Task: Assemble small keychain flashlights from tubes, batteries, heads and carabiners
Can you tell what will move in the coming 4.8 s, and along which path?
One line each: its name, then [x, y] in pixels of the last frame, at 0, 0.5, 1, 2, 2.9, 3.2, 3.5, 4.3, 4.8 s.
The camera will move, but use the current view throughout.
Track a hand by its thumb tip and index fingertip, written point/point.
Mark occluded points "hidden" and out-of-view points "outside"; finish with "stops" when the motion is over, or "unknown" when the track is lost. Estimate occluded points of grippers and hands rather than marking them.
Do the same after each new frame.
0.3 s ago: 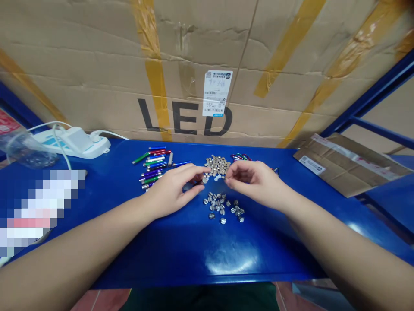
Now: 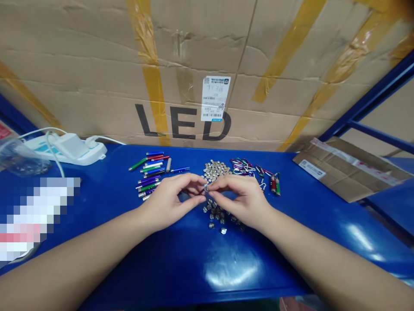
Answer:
silver button battery: hidden hidden hidden hidden [222, 188] [210, 190] [208, 192] [201, 189] [202, 190]
left hand: [205, 197]/[206, 186] [201, 193]/[204, 191] [198, 191]/[201, 188] [200, 192]/[204, 188] [203, 195]/[206, 190] [206, 196]/[208, 190] [205, 196]/[208, 190] [199, 191]/[203, 187] [199, 192]/[204, 188]
right hand: [211, 191]/[209, 193] [225, 181]/[221, 181] [225, 186]/[223, 186] [236, 194]/[237, 197] [224, 191]/[225, 191] [214, 192]/[215, 197] [212, 196]/[208, 198] [219, 191]/[215, 192] [221, 192]/[218, 195]

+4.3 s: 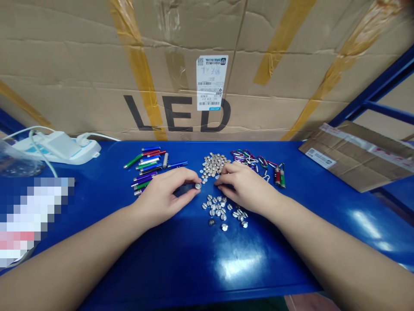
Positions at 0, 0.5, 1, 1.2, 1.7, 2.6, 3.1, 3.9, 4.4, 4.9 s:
left hand: [196, 188]/[200, 184] [196, 188]/[201, 185] [194, 189]/[198, 187] [195, 189]/[199, 187] [196, 189]/[199, 185] [200, 192]/[203, 188] [200, 193]/[205, 189] [202, 194]/[205, 190] [204, 195]/[203, 187] [199, 188]/[200, 182]
right hand: [219, 186]/[215, 187] [221, 187]/[218, 190] [249, 205]/[240, 205] [276, 250]/[257, 232] [306, 302]/[295, 308] [202, 194]/[208, 189] [201, 196]/[209, 190] [200, 196]/[211, 191] [202, 192]/[205, 190] [234, 176]/[229, 175]

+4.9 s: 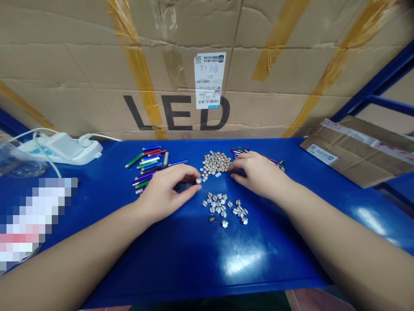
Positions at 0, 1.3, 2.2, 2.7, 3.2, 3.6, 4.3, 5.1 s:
red flashlight tube: [196, 180] [194, 185] [196, 183] [191, 185] [193, 184] [194, 183] [197, 187] [195, 189]
left hand: [198, 185]/[199, 180] [200, 187]/[202, 187] [204, 189]/[206, 183] [205, 188]/[209, 182] [204, 191]/[209, 189] [204, 186]/[204, 184] [206, 189]/[207, 187] [208, 192]/[204, 191]
right hand: [234, 173]/[229, 173] [224, 184]/[220, 187] [211, 185]/[211, 187] [214, 185]/[212, 187] [206, 184]/[213, 188] [207, 186]/[208, 185] [206, 180]/[211, 196] [209, 192]/[214, 200]

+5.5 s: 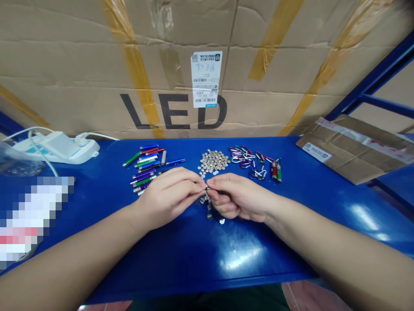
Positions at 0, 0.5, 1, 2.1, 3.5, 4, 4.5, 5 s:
red flashlight tube: [203, 188] [201, 184] [197, 182] [194, 183] [194, 183] [195, 183] [195, 184] [194, 179]
red carabiner: hidden hidden hidden hidden hidden hidden [257, 156] [224, 165]
red and green keychain flashlights: [276, 172] [276, 172] [276, 172] [290, 175] [293, 179] stops
silver end cap with ring: [207, 187] [210, 185] [207, 182] [206, 184] [206, 183] [206, 183] [207, 184] [201, 177]
left hand: [203, 191]/[203, 192] [199, 189]/[205, 182] [198, 188]/[202, 182] [199, 188]/[202, 183] [199, 188]/[202, 182] [198, 188]/[201, 182] [199, 189]/[203, 183] [200, 184]/[205, 175]
right hand: [202, 181]/[216, 197] [205, 178]/[222, 193] [272, 156]/[275, 157] [277, 167]/[283, 167] [251, 174]/[250, 162] [254, 148]/[250, 149] [257, 160]/[256, 155] [225, 170]/[223, 158]

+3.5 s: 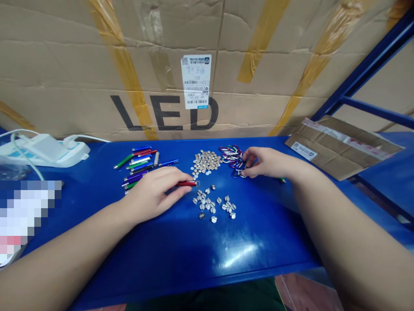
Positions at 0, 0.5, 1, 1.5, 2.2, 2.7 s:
red carabiner: hidden hidden [248, 156] [215, 166] [200, 178] [202, 172]
silver end cap with ring: [197, 183] [198, 184] [198, 185] [192, 178] [192, 174] [198, 173]
left hand: [190, 188]/[193, 183] [190, 188]/[193, 183] [190, 189]/[194, 184] [191, 185]/[196, 175] [195, 178]/[190, 184] [194, 182]/[198, 189]
right hand: [242, 173]/[241, 162] [245, 148]/[242, 150] [248, 160]/[248, 155] [215, 170]/[214, 158] [201, 182]/[197, 178] [200, 173]/[201, 170]

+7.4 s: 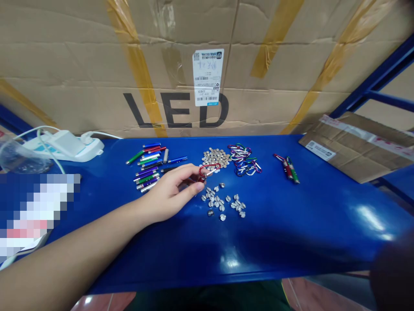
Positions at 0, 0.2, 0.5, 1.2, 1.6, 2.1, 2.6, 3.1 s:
red flashlight tube: [196, 178] [196, 179] [202, 183] [279, 156] [284, 169] [284, 171] [271, 171] hidden
red carabiner: [208, 170] [209, 172] [211, 178] [278, 138] [287, 151] [278, 158] [264, 158] hidden
red and green keychain flashlights: [290, 170] [290, 170] [290, 170] [290, 170] [290, 170] [290, 170] [281, 172] hidden
silver end cap with ring: [202, 176] [203, 178] [209, 184] [275, 145] hidden hidden hidden hidden
left hand: [204, 183]/[207, 180] [204, 184]/[207, 175] [208, 191]/[211, 181] [201, 184]/[204, 175] [201, 184]/[205, 176] [198, 185]/[205, 178] [198, 184]/[204, 178] [167, 163]/[172, 157]

